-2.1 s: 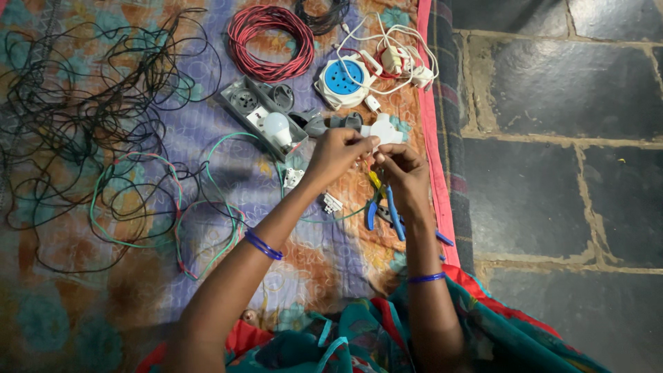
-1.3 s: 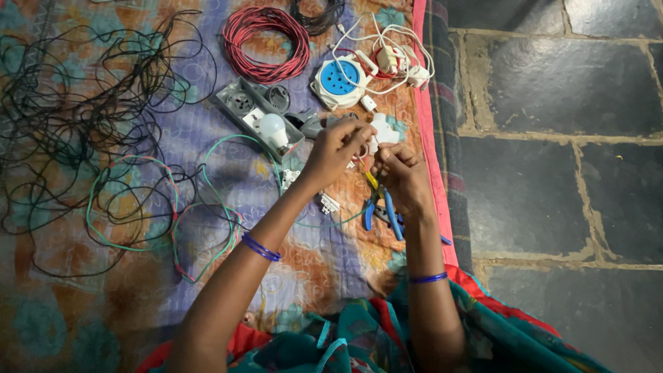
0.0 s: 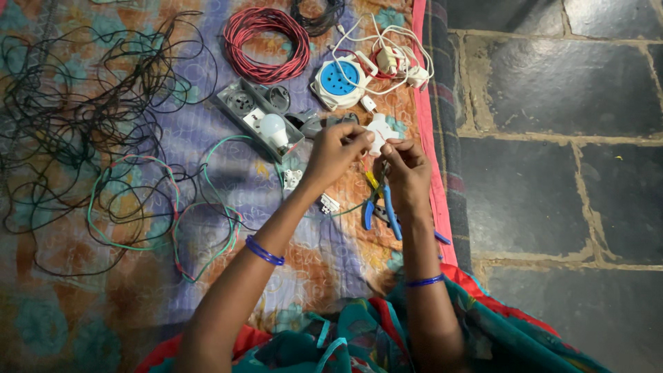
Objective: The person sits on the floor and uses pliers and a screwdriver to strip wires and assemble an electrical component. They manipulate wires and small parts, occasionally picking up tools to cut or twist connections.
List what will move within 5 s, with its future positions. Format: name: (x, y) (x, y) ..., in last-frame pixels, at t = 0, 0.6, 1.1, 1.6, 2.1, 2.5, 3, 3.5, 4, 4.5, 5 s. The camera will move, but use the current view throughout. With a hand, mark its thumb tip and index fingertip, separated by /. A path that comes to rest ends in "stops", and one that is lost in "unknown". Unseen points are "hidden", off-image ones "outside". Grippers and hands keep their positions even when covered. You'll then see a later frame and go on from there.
left hand: (371, 135)/(371, 139) (347, 118)/(349, 113) (381, 133)/(381, 136) (385, 135)/(389, 134) (391, 139)/(386, 143) (384, 138)/(384, 141) (381, 134)/(380, 132) (375, 133)/(374, 140) (373, 130)/(381, 134) (383, 132)/(379, 134) (376, 134)/(381, 135)

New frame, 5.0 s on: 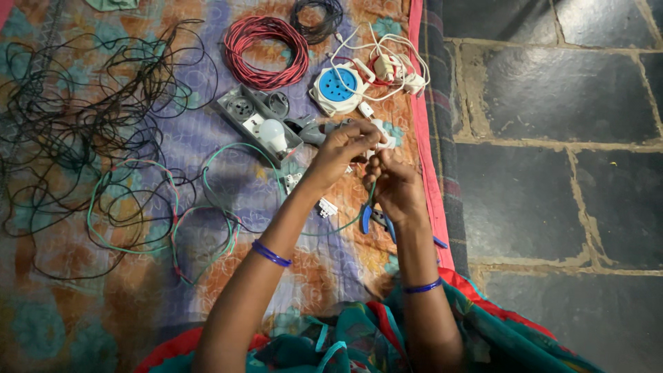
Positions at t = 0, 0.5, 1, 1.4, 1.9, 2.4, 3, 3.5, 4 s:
green wire: (345, 226) (347, 212) (346, 222) (345, 220) (345, 234) (346, 243) (344, 238) (344, 231) (346, 229)
left hand: (375, 138)/(380, 139) (383, 143)/(381, 142) (381, 142)/(382, 141) (378, 137)/(378, 139) (353, 129)/(353, 128) (334, 168)/(341, 152) (351, 159)/(352, 137) (354, 156)/(355, 133) (357, 154)/(356, 133)
right hand: (389, 151)/(383, 154) (386, 152)/(389, 151) (390, 148)/(386, 154) (385, 152)/(384, 155) (378, 160)/(376, 161) (364, 174)/(366, 177) (364, 163)/(366, 167) (370, 159)/(369, 159) (371, 156)/(370, 158)

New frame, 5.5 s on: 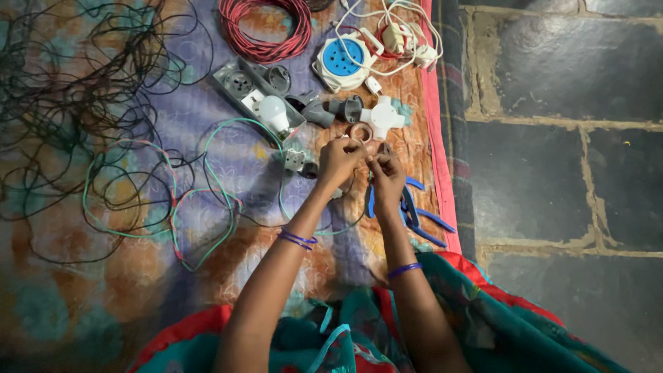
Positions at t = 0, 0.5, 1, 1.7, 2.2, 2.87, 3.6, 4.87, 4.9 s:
small black bulb holder: (310, 171) (310, 171) (310, 171) (310, 171) (310, 171) (310, 171) hidden (365, 135) (365, 135)
left hand: (366, 149)/(362, 149) (365, 143)/(366, 144) (368, 143)/(367, 148) (367, 135)/(372, 134) (368, 137)/(372, 141) (367, 139)/(372, 141) (346, 156)/(347, 144) (365, 135)/(367, 124) (364, 134)/(368, 124)
right hand: (370, 158)/(371, 162) (369, 158)/(367, 161) (376, 153)/(375, 159) (380, 148)/(380, 154) (382, 146)/(374, 149) (380, 151)/(379, 152) (377, 163)/(377, 169) (387, 145)/(385, 153) (387, 145)/(385, 152)

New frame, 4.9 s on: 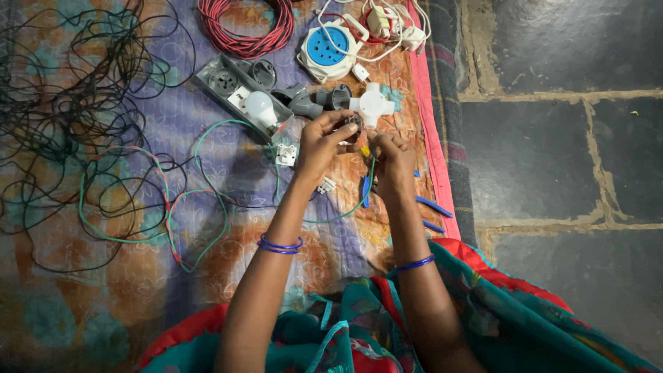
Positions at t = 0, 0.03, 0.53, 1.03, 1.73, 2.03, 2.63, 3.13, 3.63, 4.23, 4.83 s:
left hand: (352, 126)/(354, 115) (351, 125)/(355, 115) (345, 126)/(358, 116) (349, 124)/(360, 114) (352, 127)/(362, 114) (354, 128)/(364, 115) (353, 126)/(362, 110) (356, 126)/(363, 112) (359, 128)/(367, 113) (362, 133)/(368, 112) (358, 127)/(364, 103)
right hand: (376, 135)/(374, 143) (376, 135)/(374, 143) (371, 134)/(374, 143) (374, 134)/(374, 142) (373, 134)/(377, 145) (377, 133)/(379, 141) (370, 131)/(377, 135) (371, 130)/(373, 126) stops

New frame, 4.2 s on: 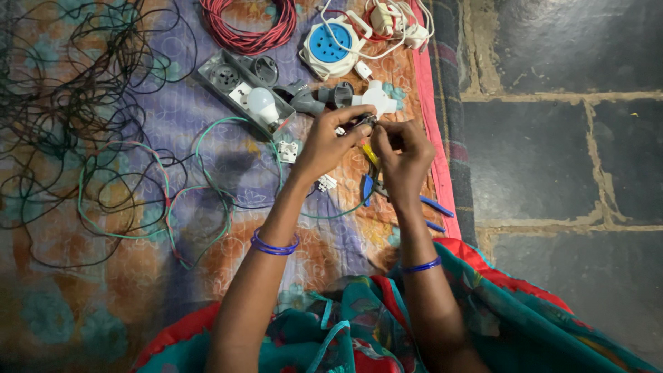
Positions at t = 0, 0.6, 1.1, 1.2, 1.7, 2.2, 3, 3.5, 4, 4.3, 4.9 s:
green wire: (350, 209) (349, 203) (349, 201) (348, 201) (346, 202) (350, 200) (360, 193) (360, 189) (354, 190) (350, 191) (351, 184)
small black bulb holder: (366, 122) (364, 113) (368, 114) (370, 117) (367, 123) (365, 127) (357, 130) (357, 124) (350, 125) (352, 127) (356, 123)
left hand: (367, 129)/(373, 109) (363, 124)/(370, 99) (368, 126)/(367, 89) (369, 128)/(371, 92) (362, 114)/(372, 106) (362, 121)/(367, 115) (355, 118)/(357, 116) (357, 115)/(360, 115) (348, 113)/(350, 113) (350, 115)/(349, 113) (355, 110)/(352, 108)
right hand: (378, 127)/(381, 126) (378, 130)/(381, 123) (380, 127)/(382, 121) (381, 127)/(383, 122) (380, 131)/(384, 127) (377, 132)/(379, 127) (415, 146)/(419, 139) (412, 142)/(421, 143) (376, 111)/(379, 101) (367, 119)/(375, 110) (369, 122)/(379, 114)

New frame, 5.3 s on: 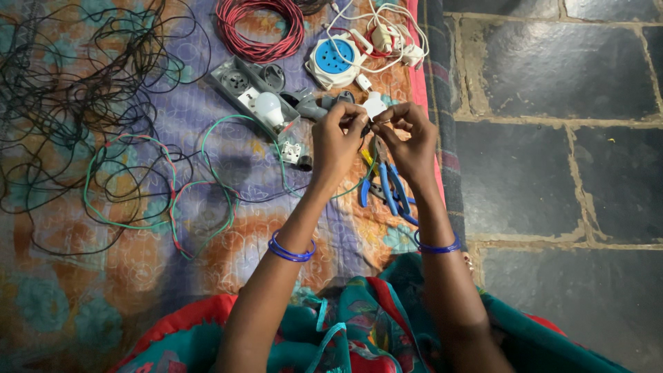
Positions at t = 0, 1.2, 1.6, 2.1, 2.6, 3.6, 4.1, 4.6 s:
small black bulb holder: (365, 126) (363, 125) (342, 121) (343, 122) (350, 128) (356, 127) stops
left hand: (365, 116)/(362, 113) (362, 116)/(360, 113) (341, 107)/(338, 106) (342, 109)/(339, 106) (349, 115)/(348, 113) (356, 114)/(355, 112) stops
right hand: (375, 126)/(385, 120) (377, 127)/(381, 114) (355, 160)/(362, 163) (343, 174)/(352, 174) (360, 125)/(362, 119) (372, 125)/(375, 118) stops

